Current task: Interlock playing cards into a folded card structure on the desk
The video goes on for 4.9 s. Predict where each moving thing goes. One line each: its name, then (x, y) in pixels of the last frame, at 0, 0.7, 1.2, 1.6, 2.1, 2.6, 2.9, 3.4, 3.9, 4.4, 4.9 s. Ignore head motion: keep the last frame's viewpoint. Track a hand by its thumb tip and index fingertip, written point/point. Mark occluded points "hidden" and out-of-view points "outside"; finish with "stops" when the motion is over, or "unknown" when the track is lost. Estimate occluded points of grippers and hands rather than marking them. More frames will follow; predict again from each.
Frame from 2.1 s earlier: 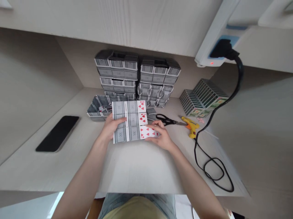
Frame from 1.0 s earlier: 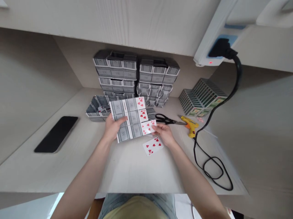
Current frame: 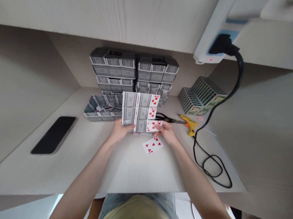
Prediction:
interlocked playing card panel: (139, 112) (141, 114) (141, 114) (141, 115) (135, 109) (133, 108) (130, 107) (132, 108) stops
six of hearts card: (155, 126) (154, 128) (154, 128) (154, 128) (150, 120) (150, 115) (146, 109) (148, 110) (149, 111) (152, 114) (153, 115)
five of hearts card: (152, 145) (152, 145) (152, 145) (152, 145) (152, 145) (148, 134) (151, 129) (149, 128) (148, 128) stops
five of hearts card: hidden hidden hidden hidden hidden (143, 136) (146, 131) (145, 139) stops
left hand: (137, 125)/(134, 120) (139, 128)/(137, 122) (140, 128)/(139, 122) (140, 128)/(139, 121) (135, 122)/(133, 116) (133, 119)/(133, 113) (130, 117)/(128, 110) (131, 117)/(130, 112) (134, 119)/(133, 113) (136, 120)/(135, 115) (137, 121)/(136, 115)
right hand: (155, 125)/(156, 126) (152, 127)/(153, 129) (152, 127)/(153, 129) (152, 126)/(153, 129) (157, 154)/(154, 138) (150, 133)/(151, 137) (153, 129)/(151, 130) (149, 130)/(150, 136) (148, 131)/(147, 135) (149, 131)/(149, 137) (149, 130)/(150, 136)

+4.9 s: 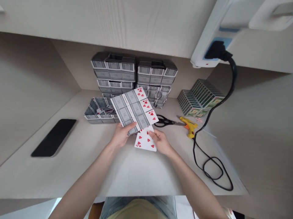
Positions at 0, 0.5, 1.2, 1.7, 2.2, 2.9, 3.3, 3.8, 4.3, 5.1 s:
interlocked playing card panel: (134, 111) (127, 119) (132, 128) (134, 129) (132, 124) (133, 121) (134, 122) (135, 124) (132, 120) (133, 121)
six of hearts card: (152, 117) (149, 119) (149, 120) (150, 121) (148, 114) (146, 108) (146, 109) (149, 111) (145, 107) (147, 109)
five of hearts card: (147, 132) (151, 135) (157, 132) (159, 133) (160, 126) (160, 117) (160, 118) (162, 120) (159, 115) (160, 118)
five of hearts card: (145, 142) (153, 143) (159, 140) (159, 140) (160, 135) (159, 131) (159, 133) (160, 134) (160, 128) (158, 130)
left hand: (137, 123)/(135, 117) (116, 114)/(116, 109) (127, 126)/(125, 119) (130, 126)/(127, 120) (128, 124)/(127, 119) (128, 122)/(126, 117) (129, 122)/(126, 118) (130, 123)/(128, 119) (128, 121)/(125, 116) (130, 121)/(126, 117)
right hand: (149, 132)/(149, 138) (153, 134)/(153, 139) (157, 129)/(155, 128) (157, 129)/(156, 128) (164, 121)/(163, 126) (163, 121)/(164, 129) (158, 125)/(161, 128) (158, 124)/(162, 121) (161, 124)/(158, 122) (154, 130)/(152, 130)

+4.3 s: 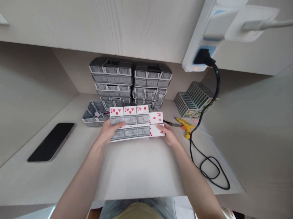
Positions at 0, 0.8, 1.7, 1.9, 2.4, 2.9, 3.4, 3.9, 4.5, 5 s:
interlocked playing card panel: (130, 123) (131, 124) (132, 127) (132, 128) (134, 129) (134, 129) (136, 130) (134, 128) stops
six of hearts card: (142, 109) (144, 112) (145, 115) (146, 117) (147, 118) (148, 119) (149, 120) (146, 117) stops
five of hearts card: (156, 117) (157, 120) (157, 126) (158, 128) (158, 128) (158, 129) (157, 131) (155, 127) stops
five of hearts card: (157, 130) (156, 132) (154, 137) (154, 140) (155, 141) (155, 141) (156, 143) (154, 140) stops
left hand: (125, 123)/(123, 119) (128, 124)/(124, 120) (127, 126)/(125, 122) (128, 127)/(126, 122) (130, 127)/(127, 123) (131, 128)/(128, 124) (133, 129)/(130, 125) (129, 127)/(127, 123) stops
right hand: (158, 126)/(156, 124) (151, 132)/(150, 132) (158, 127)/(156, 124) (158, 129)/(157, 127) (158, 129)/(157, 127) (155, 130)/(155, 129) (155, 132)/(153, 131) (154, 133)/(152, 131) (153, 137)/(150, 134) (152, 137)/(151, 134)

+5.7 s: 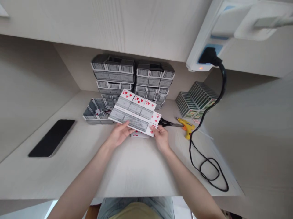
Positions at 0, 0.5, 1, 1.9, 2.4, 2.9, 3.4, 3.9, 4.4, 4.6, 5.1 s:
six of hearts card: (150, 105) (149, 108) (150, 111) (149, 108) (148, 106) (147, 105) (150, 111) (151, 119) stops
five of hearts card: (156, 118) (155, 121) (153, 122) (155, 120) (155, 118) (154, 117) (155, 123) (148, 134) stops
five of hearts card: (151, 130) (150, 133) (147, 134) (151, 132) (151, 129) (150, 128) (149, 136) (138, 142) stops
left hand: (128, 122)/(130, 116) (135, 126)/(134, 119) (137, 127)/(136, 121) (138, 128)/(137, 122) (137, 126)/(136, 120) (136, 126)/(134, 118) (136, 126)/(132, 118) (137, 125)/(135, 119) stops
right hand: (152, 127)/(152, 126) (147, 132)/(146, 134) (146, 133)/(143, 137) (147, 131)/(149, 133) (148, 131)/(149, 129) (148, 131)/(146, 130) (153, 127)/(153, 124) (148, 132)/(146, 129) (148, 132)/(147, 132) (148, 133)/(147, 133) (148, 132)/(147, 136)

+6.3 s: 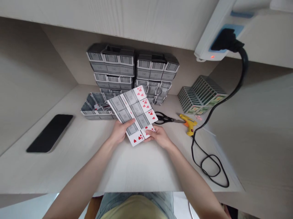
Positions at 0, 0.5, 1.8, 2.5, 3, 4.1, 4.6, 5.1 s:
interlocked playing card panel: (132, 112) (133, 113) (139, 121) (145, 124) (144, 129) (136, 108) (133, 108) (133, 109)
six of hearts card: (152, 116) (152, 117) (153, 133) (155, 140) (155, 144) (125, 114) (114, 110) (114, 110)
five of hearts card: (148, 131) (148, 132) (143, 145) (140, 146) (142, 154) (117, 100) (113, 94) (114, 94)
five of hearts card: (136, 139) (137, 140) (128, 146) (126, 139) (128, 150) (122, 90) (123, 84) (124, 85)
left hand: (135, 121)/(134, 115) (136, 121)/(134, 115) (136, 124)/(137, 121) (135, 124)/(137, 120) (140, 124)/(139, 123) (138, 131)/(142, 117) (131, 117)/(130, 115) (130, 117)/(130, 115)
right hand: (146, 131)/(144, 131) (146, 131)/(144, 131) (155, 125)/(153, 124) (162, 119)/(161, 118) (154, 124)/(154, 123) (155, 123)/(155, 120) (144, 133)/(148, 122) (143, 136)/(146, 127)

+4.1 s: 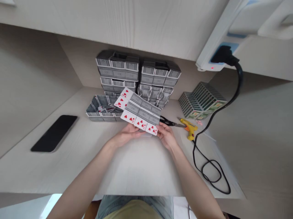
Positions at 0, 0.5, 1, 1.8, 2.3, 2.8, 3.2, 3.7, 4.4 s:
interlocked playing card panel: (140, 111) (136, 111) (136, 112) (136, 113) (136, 113) (134, 112) (135, 112) (134, 112) (128, 107)
six of hearts card: (128, 117) (119, 113) (119, 112) (119, 111) (118, 111) (118, 110) (118, 111) (117, 110) (110, 110)
five of hearts card: (121, 103) (118, 97) (119, 97) (121, 97) (120, 97) (119, 96) (119, 96) (119, 96) (109, 94)
five of hearts card: (127, 94) (128, 88) (129, 89) (131, 90) (130, 90) (129, 89) (130, 90) (130, 89) (119, 85)
red hearts playing card: hidden hidden hidden (151, 133) (146, 135) (142, 138) (143, 136) (145, 135) (147, 130)
left hand: (141, 133)/(145, 120) (134, 119)/(133, 117) (134, 119)/(133, 118) (133, 119)/(132, 117) (133, 119)/(131, 118) (131, 118)/(130, 116) (132, 118)/(131, 116) (131, 118)/(130, 116) (127, 115)/(125, 113)
right hand: (157, 127)/(157, 123) (146, 136)/(150, 125) (145, 138)/(148, 130) (146, 135)/(150, 125) (150, 130)/(151, 127) (143, 151)/(144, 132) (144, 144)/(146, 132) (144, 144)/(146, 131) (145, 138)/(149, 125)

